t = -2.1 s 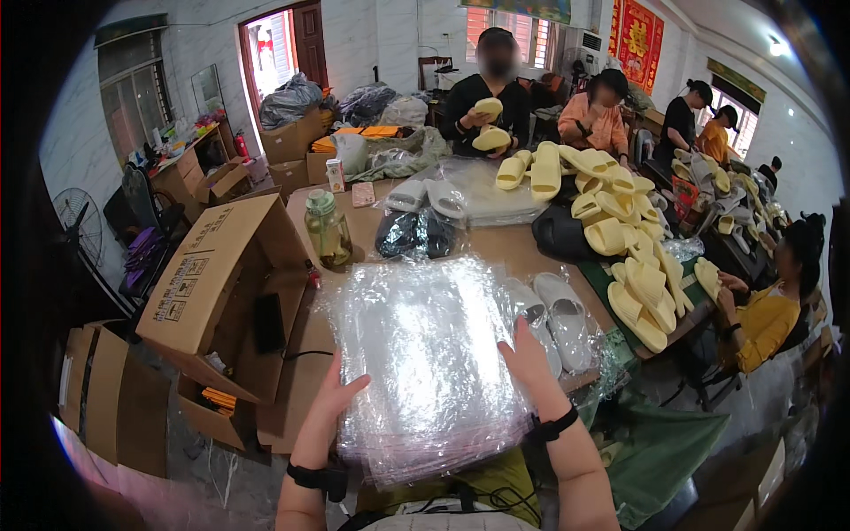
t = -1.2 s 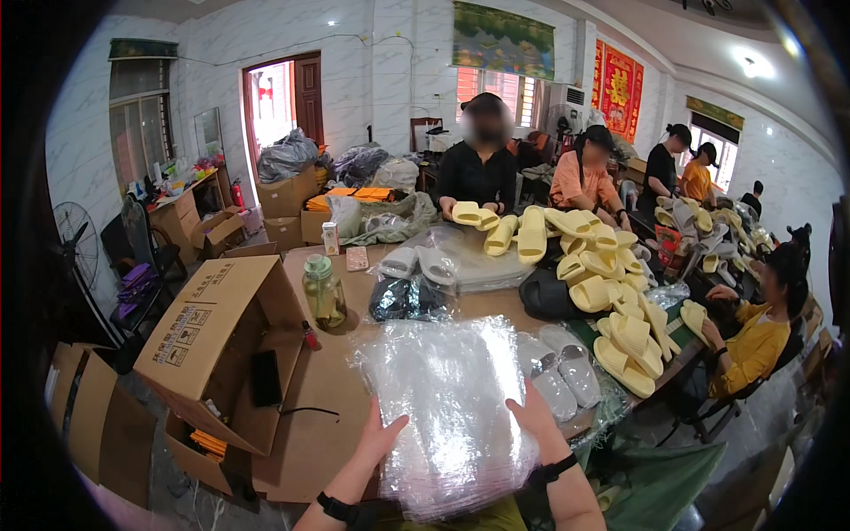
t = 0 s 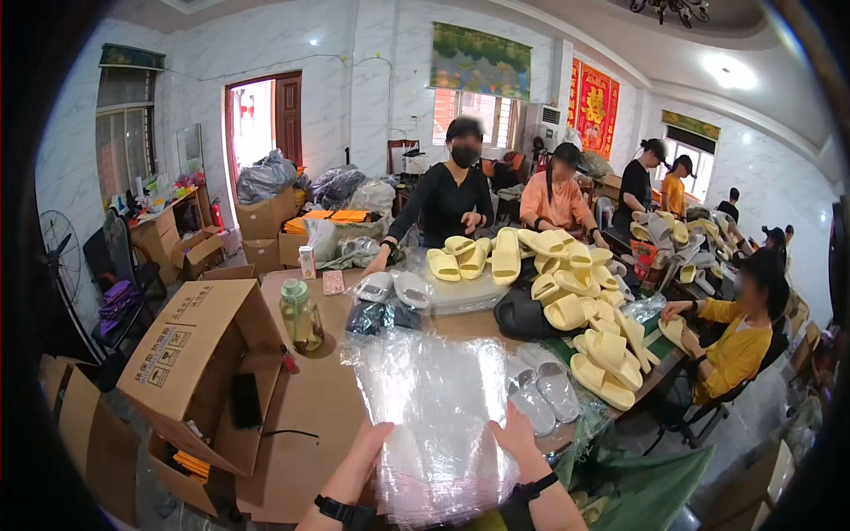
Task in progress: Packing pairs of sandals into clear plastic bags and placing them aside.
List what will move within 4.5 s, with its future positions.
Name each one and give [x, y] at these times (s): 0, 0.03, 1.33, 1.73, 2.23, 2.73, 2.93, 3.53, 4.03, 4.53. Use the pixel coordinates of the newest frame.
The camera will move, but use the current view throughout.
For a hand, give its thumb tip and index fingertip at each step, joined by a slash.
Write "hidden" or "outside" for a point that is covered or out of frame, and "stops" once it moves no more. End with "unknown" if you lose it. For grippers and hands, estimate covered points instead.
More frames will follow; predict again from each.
stack of clear plastic bags: [436, 422] [434, 424] [416, 444] [416, 436] [413, 439] [421, 437] [424, 436] [435, 431] stops
left hand: [391, 423]/[391, 408] [390, 425]/[389, 406] [352, 446]/[329, 420] [370, 442]/[336, 412] [357, 383]/[334, 370] [342, 404]/[316, 387] [356, 456]/[335, 424] [372, 449]/[354, 417] [408, 476]/[405, 448] [405, 477]/[401, 448]
right hand: [488, 424]/[510, 401] [488, 425]/[510, 402] [484, 435]/[492, 412] [469, 408]/[483, 380] [475, 412]/[480, 384] [492, 393]/[503, 377] [505, 450]/[511, 417] [534, 386]/[547, 373] [527, 378]/[535, 374] [524, 384]/[540, 380]

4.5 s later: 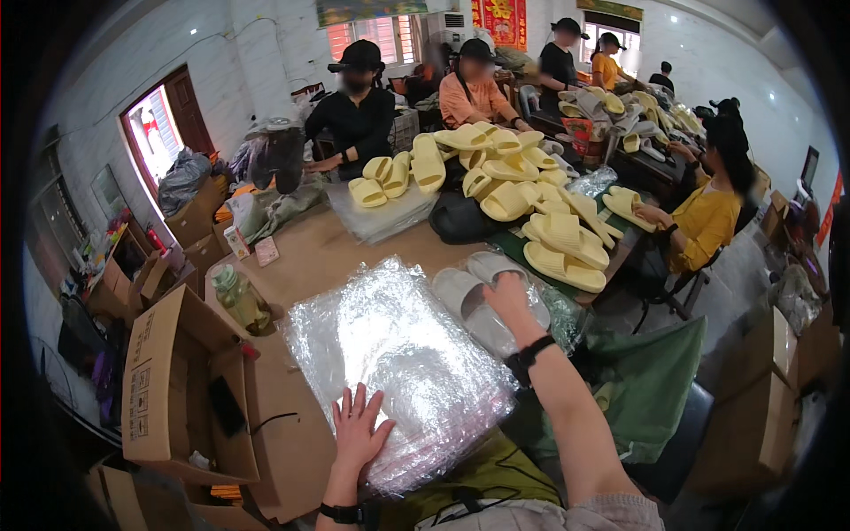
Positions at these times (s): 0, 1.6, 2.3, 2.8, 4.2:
yellow sandal: [570, 240] [570, 240] [506, 248] [476, 296] [425, 321]
right hand: [482, 289]/[499, 280] [610, 354]/[612, 354] [502, 263]/[511, 258] [470, 319]/[475, 311] [445, 310]/[442, 280]

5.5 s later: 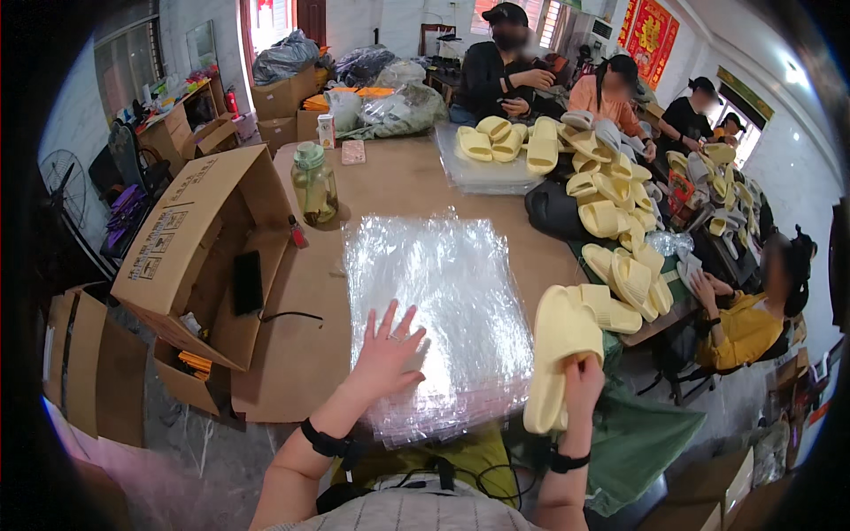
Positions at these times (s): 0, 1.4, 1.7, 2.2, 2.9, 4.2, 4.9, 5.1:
yellow sandal: [555, 358] [444, 350] [426, 319] [431, 321] [427, 324] [558, 395] hidden hidden
yellow sandal: [584, 335] [497, 338] [475, 320] [481, 324] [478, 324] [587, 387] hidden hidden
clear plastic bag: [438, 320] [447, 324] [449, 321] [452, 320] [450, 311] [566, 399] hidden hidden
left hand: [425, 382]/[426, 333] [472, 399]/[487, 376] [444, 415]/[461, 391] [410, 365]/[397, 323] [405, 368]/[393, 327] stops
right hand: [571, 359]/[576, 358] [471, 361]/[484, 364] [447, 318]/[460, 317] [448, 457]/[432, 424] [431, 326]/[456, 311] [574, 398]/[576, 393] [609, 355]/[620, 347] [594, 322]/[606, 316]

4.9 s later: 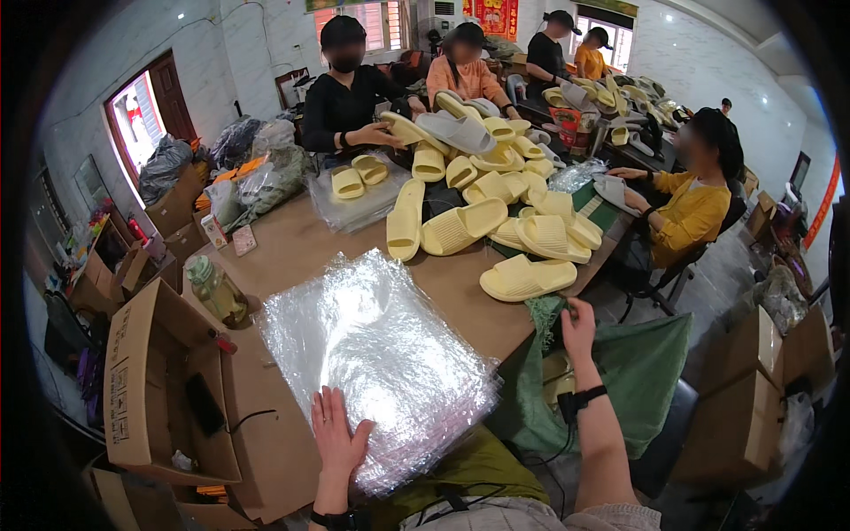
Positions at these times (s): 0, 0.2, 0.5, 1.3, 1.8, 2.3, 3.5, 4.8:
yellow sandal: [527, 279] [530, 278] [492, 276] [362, 389] [358, 393] [403, 385] [499, 410] [408, 424]
yellow sandal: hidden [557, 272] [478, 226] [395, 342] [378, 345] [438, 345] [534, 373] [451, 387]
left hand: [372, 422]/[335, 390] [374, 420]/[338, 388] [376, 419]/[340, 389] [381, 417]/[355, 391] [381, 417]/[359, 390] [383, 416]/[348, 389] [399, 424]/[395, 399] [426, 434]/[425, 425]
right hand: [563, 314]/[571, 301] [532, 292]/[541, 280] [489, 283]/[496, 278] [382, 397]/[385, 377] [374, 376]/[380, 359] [420, 364]/[432, 359] [528, 396]/[527, 381] [436, 411]/[448, 405]

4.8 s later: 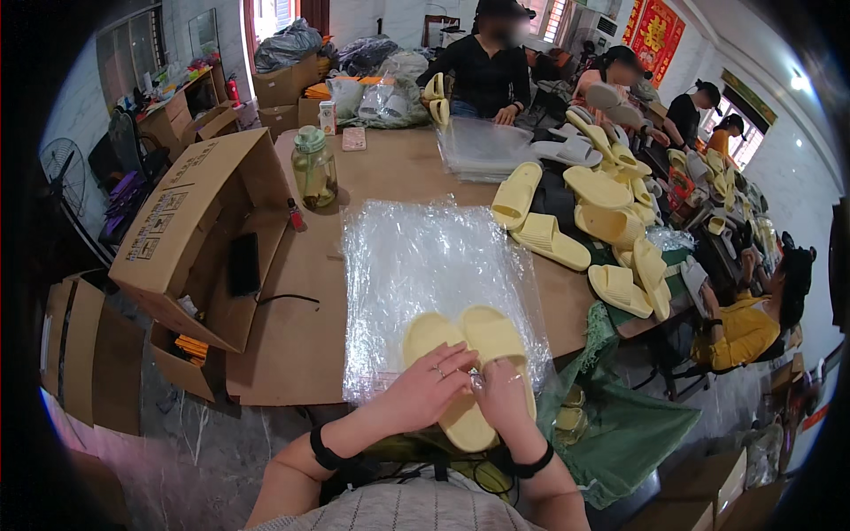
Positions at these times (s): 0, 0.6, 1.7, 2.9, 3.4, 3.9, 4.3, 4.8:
yellow sandal: [444, 374] [417, 301] [417, 301] [417, 301] [417, 301] [418, 302] [420, 305] [447, 314]
yellow sandal: [499, 358] [469, 299] [469, 299] [469, 299] [469, 299] [469, 297] [468, 299] [495, 317]
clear plastic bag: [445, 308] [436, 306] [441, 305] [440, 298] [438, 296] [438, 296] [438, 298] [464, 306]
left hand: [458, 390]/[464, 381] [412, 377]/[418, 351] [377, 361]/[378, 365] [411, 367]/[411, 332] [415, 368]/[413, 332] [415, 369]/[414, 333] [413, 370]/[413, 335] [409, 375]/[391, 325]
right hand: [470, 374]/[483, 374] [461, 357]/[467, 332] [531, 342]/[524, 346] [442, 375]/[446, 343] [471, 339]/[490, 315] [432, 312]/[457, 312] [438, 298]/[451, 303] [467, 311]/[478, 317]

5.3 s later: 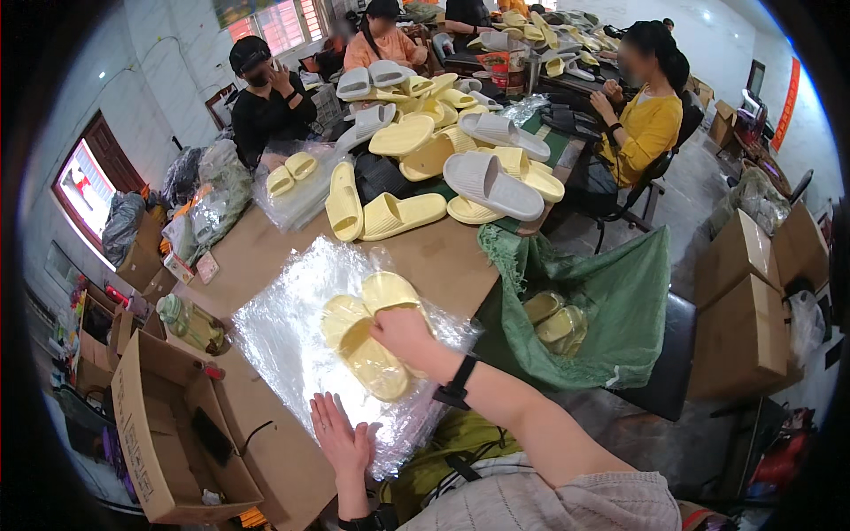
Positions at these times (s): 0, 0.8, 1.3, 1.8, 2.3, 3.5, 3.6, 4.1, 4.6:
yellow sandal: [363, 346] [553, 307] hidden hidden hidden hidden hidden hidden hidden
yellow sandal: [402, 319] [572, 333] hidden hidden hidden hidden hidden hidden hidden
clear plastic bag: [376, 332] [563, 319] hidden hidden hidden hidden hidden hidden hidden
gray sandal: [493, 185] [493, 185] [483, 186] [477, 120] [321, 327] [311, 426] [314, 409] [318, 388] [332, 379]
gray sandal: hidden hidden hidden hidden [378, 361] [351, 353] [351, 353] [348, 332] [360, 324]
left hand: [366, 420]/[327, 396] [363, 421]/[322, 398] [364, 421]/[322, 399] [370, 420]/[327, 399] [371, 416]/[328, 398] [375, 417]/[349, 393] [368, 414]/[343, 390] stops
right hand: [372, 327]/[383, 328] [550, 323]/[550, 336] [535, 209]/[537, 213] [522, 172]/[518, 167] [423, 307]/[419, 301] [371, 450]/[347, 407] [364, 436]/[348, 391] [338, 379]/[332, 341] [347, 351]/[358, 339]

